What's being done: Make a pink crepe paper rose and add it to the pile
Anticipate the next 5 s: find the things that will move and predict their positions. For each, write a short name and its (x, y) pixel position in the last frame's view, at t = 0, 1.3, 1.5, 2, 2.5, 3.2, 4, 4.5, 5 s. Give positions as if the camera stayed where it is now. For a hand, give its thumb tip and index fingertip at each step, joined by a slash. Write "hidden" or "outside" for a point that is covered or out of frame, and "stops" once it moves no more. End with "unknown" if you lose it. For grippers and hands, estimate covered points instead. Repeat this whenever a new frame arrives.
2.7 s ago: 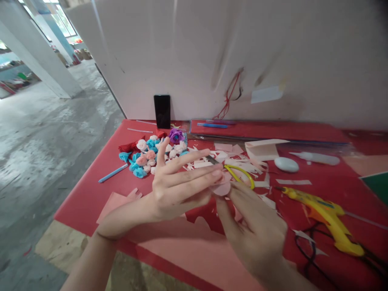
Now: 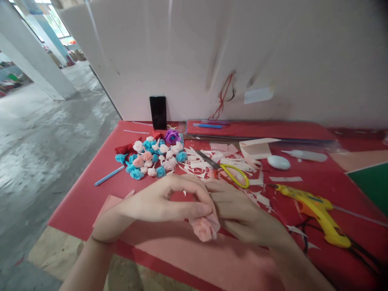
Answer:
pink crepe paper rose: (204, 227) (204, 231) (204, 232) (203, 239) (203, 237) (224, 206) (223, 182) (221, 182) (220, 181)
left hand: (213, 210)/(212, 224) (213, 213)/(220, 237) (213, 212)/(220, 236) (219, 239)/(208, 240) (219, 229)/(217, 240) (198, 166)/(220, 168) (199, 221)/(197, 223) (198, 223)/(202, 223) (198, 221)/(200, 220)
right hand: (208, 210)/(207, 231) (208, 215)/(209, 239) (210, 214)/(209, 239) (211, 224)/(210, 248) (212, 218)/(210, 243) (222, 199)/(211, 204) (230, 184)/(241, 203) (230, 181)/(245, 203) (232, 182)/(243, 204)

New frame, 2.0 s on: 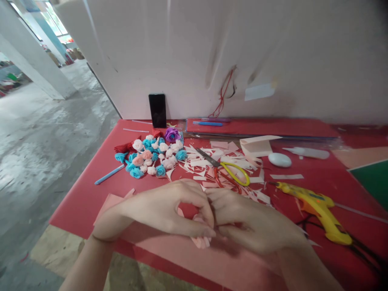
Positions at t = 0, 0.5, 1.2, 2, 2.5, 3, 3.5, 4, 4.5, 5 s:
pink crepe paper rose: (202, 238) (202, 236) (224, 205) (222, 180) (221, 180) (219, 180) (216, 179) (216, 178) (218, 179) (214, 180)
left hand: (218, 238)/(207, 239) (218, 228)/(216, 239) (197, 164)/(219, 166) (199, 219)/(197, 221) (198, 221)/(202, 221) (198, 219)/(200, 219) (196, 220)/(199, 222) (200, 221)/(203, 222) (201, 222)/(203, 223) (197, 221)/(205, 221)
right hand: (210, 223)/(210, 246) (211, 217)/(209, 242) (222, 198)/(211, 203) (229, 183)/(240, 202) (230, 180)/(245, 202) (231, 180)/(243, 203) (232, 180)/(252, 207) (228, 180)/(246, 204) (227, 179)/(252, 204) (221, 180)/(245, 204)

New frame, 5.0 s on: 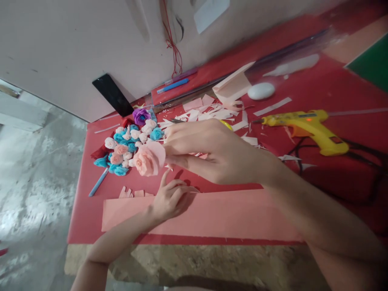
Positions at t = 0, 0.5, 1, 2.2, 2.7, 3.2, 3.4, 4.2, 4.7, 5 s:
pink crepe paper rose: (149, 159) (158, 157) (187, 187) (187, 155) (183, 154) (176, 159) (176, 160) (182, 154) (170, 153) (164, 156)
pink crepe paper petal: (192, 191) (188, 190) (144, 166) (163, 142) (165, 158) (164, 153) (160, 152) (165, 145) (164, 139) (159, 138)
left hand: (190, 192)/(195, 190) (179, 184)/(178, 185) (136, 165)/(130, 165) (141, 152)/(148, 153) (143, 158)/(155, 161) (143, 154)/(166, 150) (132, 152)/(154, 146) (138, 154)/(155, 138) (153, 156)/(144, 137) (153, 154)/(146, 136)
right hand: (160, 155)/(193, 170) (168, 152)/(187, 173) (171, 164)/(158, 173) (172, 147)/(161, 158) (171, 146)/(163, 163) (165, 150)/(160, 166) (162, 150)/(155, 165) (174, 146)/(158, 163) (169, 143)/(153, 155) (166, 147)/(163, 167)

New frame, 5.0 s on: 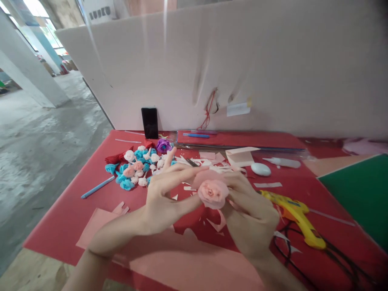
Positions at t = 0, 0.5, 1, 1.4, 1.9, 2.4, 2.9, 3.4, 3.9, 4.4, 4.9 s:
pink crepe paper rose: (213, 193) (202, 188) (201, 183) (200, 186) (200, 191) (199, 184) (202, 189) (202, 192) (197, 201) (189, 206) (199, 197)
pink crepe paper petal: (207, 178) (207, 173) (216, 179) (212, 178) (213, 195) (207, 203) (207, 210) (211, 212) (206, 229) (201, 238) (202, 220)
left hand: (204, 188)/(214, 177) (209, 190)/(206, 176) (214, 188)/(200, 170) (221, 195)/(202, 171) (218, 203)/(207, 171) (217, 197)/(204, 168) (216, 206)/(207, 172) (211, 215)/(212, 171) (214, 231)/(222, 180) (211, 233)/(226, 210) (192, 182)/(212, 165)
right hand: (209, 186)/(206, 200) (207, 185)/(218, 176) (215, 186)/(209, 195) (216, 190)/(213, 200) (216, 196)/(211, 205) (218, 191)/(211, 207) (205, 202)/(207, 212) (200, 209)/(202, 214) (205, 219)/(201, 222) (198, 221)/(204, 221) (205, 209)/(202, 209)

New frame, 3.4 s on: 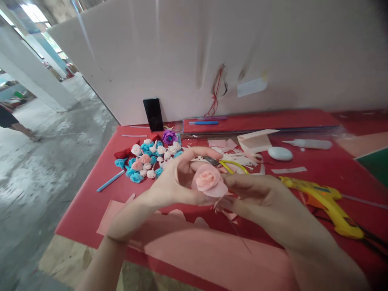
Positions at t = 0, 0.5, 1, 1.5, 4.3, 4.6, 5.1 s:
pink crepe paper rose: (209, 181) (203, 191) (194, 196) (205, 186) hidden (225, 179) (222, 176)
pink crepe paper petal: (219, 202) (213, 219) (208, 229) (209, 210) (209, 195) (211, 197) (213, 193)
left hand: (219, 205)/(219, 159) (222, 221)/(229, 167) (220, 224)/(234, 200) (195, 172)/(217, 151) (219, 179)/(194, 175) (223, 187)/(199, 180) (222, 191)/(205, 186)
right hand: (206, 199)/(210, 204) (212, 209)/(209, 212) (204, 212)/(211, 211) (211, 199)/(209, 199) unknown

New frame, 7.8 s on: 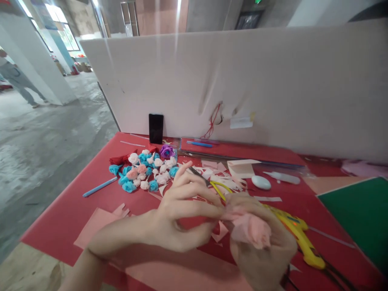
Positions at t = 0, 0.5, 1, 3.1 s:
pink crepe paper rose: (253, 230) (249, 211) hidden (217, 201)
pink crepe paper petal: (232, 215) (228, 200) (224, 197) (221, 213)
left hand: (209, 210)/(224, 220) (219, 205)/(220, 209) (224, 212)/(217, 188) unknown
right hand: (230, 213)/(230, 216) (218, 205)/(217, 205) unknown

